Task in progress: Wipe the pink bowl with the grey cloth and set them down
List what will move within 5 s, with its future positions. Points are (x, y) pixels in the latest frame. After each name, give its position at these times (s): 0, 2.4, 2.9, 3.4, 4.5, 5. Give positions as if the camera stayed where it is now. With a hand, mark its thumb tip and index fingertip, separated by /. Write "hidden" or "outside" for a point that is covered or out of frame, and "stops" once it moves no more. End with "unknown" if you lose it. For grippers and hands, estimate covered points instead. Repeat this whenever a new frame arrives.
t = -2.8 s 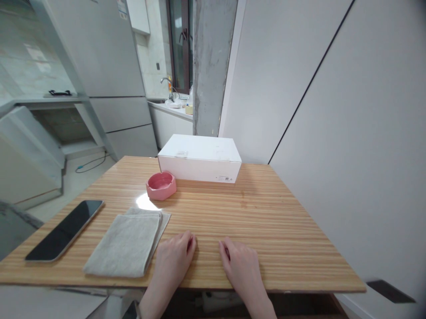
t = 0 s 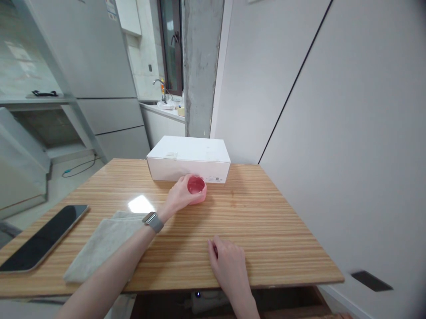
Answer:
pink bowl: (196, 189) (198, 190) (195, 203) (193, 190) (196, 199) (188, 209)
grey cloth: (106, 245) (220, 183) (215, 189) (210, 194) (212, 205) (202, 213)
left hand: (205, 193)/(198, 176) (205, 207)/(192, 175) (191, 186)/(203, 187) (196, 193)/(189, 182) (193, 193)/(200, 195) (192, 192)/(195, 207)
right hand: (213, 242)/(213, 252) (223, 182)/(220, 179) unknown

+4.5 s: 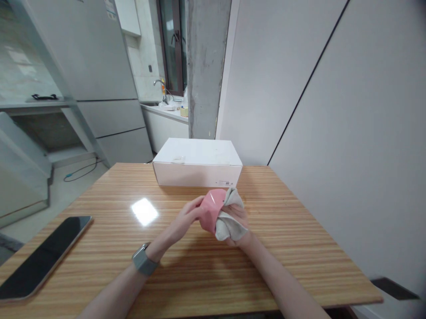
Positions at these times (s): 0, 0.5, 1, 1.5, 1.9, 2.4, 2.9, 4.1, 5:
pink bowl: (212, 210) (202, 221) (206, 217) (208, 217) (208, 218) (210, 217) (216, 205) (205, 217) hidden
grey cloth: (230, 217) (218, 227) (222, 221) (224, 218) (225, 214) (226, 211) (234, 199) (220, 222) (223, 215)
left hand: (207, 203)/(214, 204) (206, 202)/(209, 218) (207, 203)/(208, 219) (207, 202)/(207, 218) (205, 199)/(208, 217) (206, 199)/(211, 215) (212, 204)/(216, 206) (207, 197)/(212, 203) unknown
right hand: (217, 235)/(211, 217) (210, 240)/(202, 232) (211, 238)/(207, 228) (217, 228)/(212, 225) (218, 225)/(213, 223) (219, 218)/(214, 222) (227, 201)/(222, 196) (211, 238)/(203, 231) (215, 231)/(209, 228)

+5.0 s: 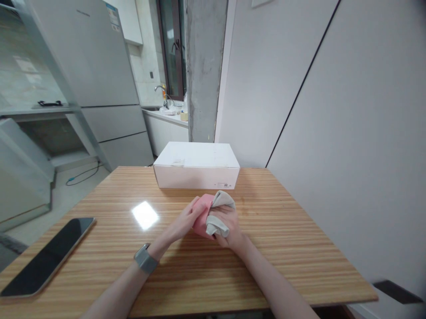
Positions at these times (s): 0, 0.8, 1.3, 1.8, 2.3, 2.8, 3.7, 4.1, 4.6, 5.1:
pink bowl: hidden (203, 199) (209, 209) (217, 206) (209, 206) (212, 220) (216, 214) (205, 204) (205, 195) (209, 206)
grey cloth: (220, 214) (240, 187) (235, 189) (231, 192) (227, 195) (224, 199) (227, 194) (221, 199) (215, 219) (215, 232)
right hand: (211, 230)/(206, 228) (246, 187)/(239, 182) unknown

